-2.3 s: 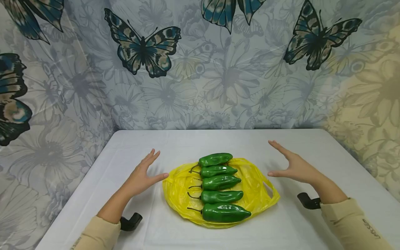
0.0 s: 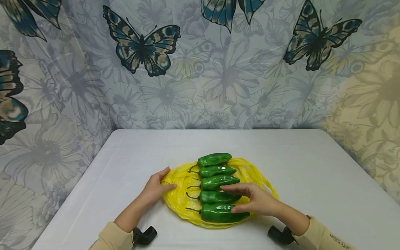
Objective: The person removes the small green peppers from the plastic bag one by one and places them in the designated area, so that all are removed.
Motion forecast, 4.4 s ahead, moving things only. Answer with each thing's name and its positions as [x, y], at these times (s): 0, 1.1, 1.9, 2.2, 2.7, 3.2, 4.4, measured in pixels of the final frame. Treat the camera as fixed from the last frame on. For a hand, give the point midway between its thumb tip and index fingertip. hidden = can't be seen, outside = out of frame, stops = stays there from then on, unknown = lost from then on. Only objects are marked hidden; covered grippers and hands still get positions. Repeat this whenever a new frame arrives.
green pepper: [223, 213] [223, 213] [222, 213] [222, 214] [222, 212] [224, 206] [260, 165]
right hand: [232, 199] [230, 210] [231, 215] [230, 215] [229, 211] [231, 205] [270, 165]

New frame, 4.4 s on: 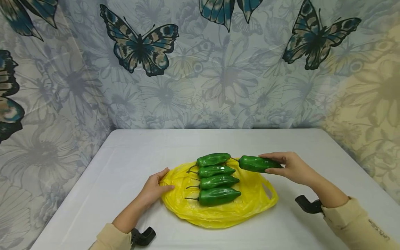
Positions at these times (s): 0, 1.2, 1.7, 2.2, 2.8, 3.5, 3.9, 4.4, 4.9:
green pepper: [259, 165] [283, 155] [283, 157] [283, 159] [282, 161] stops
right hand: [269, 165] [293, 153] [293, 156] [293, 159] [290, 160] [290, 161] [289, 160] [291, 153] [279, 149]

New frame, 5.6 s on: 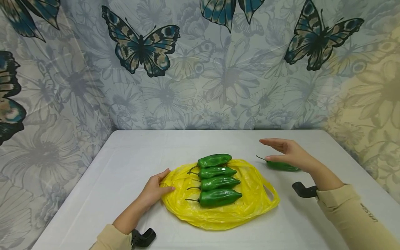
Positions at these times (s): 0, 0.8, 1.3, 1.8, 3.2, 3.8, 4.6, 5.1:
right hand: [269, 150] [248, 156] [237, 161] [227, 166] [217, 181] [216, 184] [217, 190] [218, 192]

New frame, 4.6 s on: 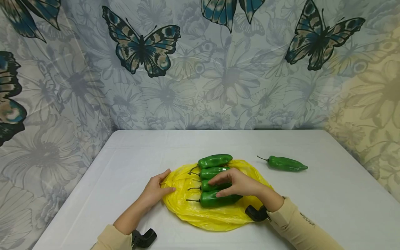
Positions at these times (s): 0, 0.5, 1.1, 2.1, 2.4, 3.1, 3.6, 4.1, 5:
right hand: [217, 191] [218, 193] [219, 196] [224, 204] [225, 203] [226, 205] [226, 202] [224, 201] [222, 194]

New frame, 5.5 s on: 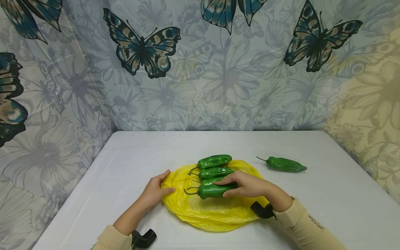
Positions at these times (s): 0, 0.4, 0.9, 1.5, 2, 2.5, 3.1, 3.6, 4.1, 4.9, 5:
green pepper: [219, 190] [222, 185] [233, 178] [256, 168] [274, 166] [284, 168] [290, 171] [289, 174] [289, 177] stops
right hand: [223, 191] [228, 184] [239, 176] [263, 169] [280, 166] [291, 169] [295, 173] [296, 175] [296, 179] stops

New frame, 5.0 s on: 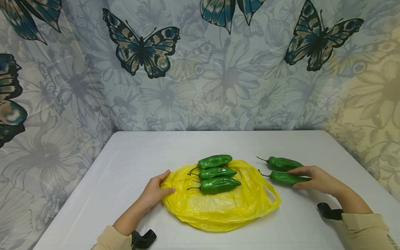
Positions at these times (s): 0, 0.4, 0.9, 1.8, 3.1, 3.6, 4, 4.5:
right hand: [296, 181] [296, 183] [296, 178] [275, 166] [246, 160] [244, 155] [233, 158] [224, 163]

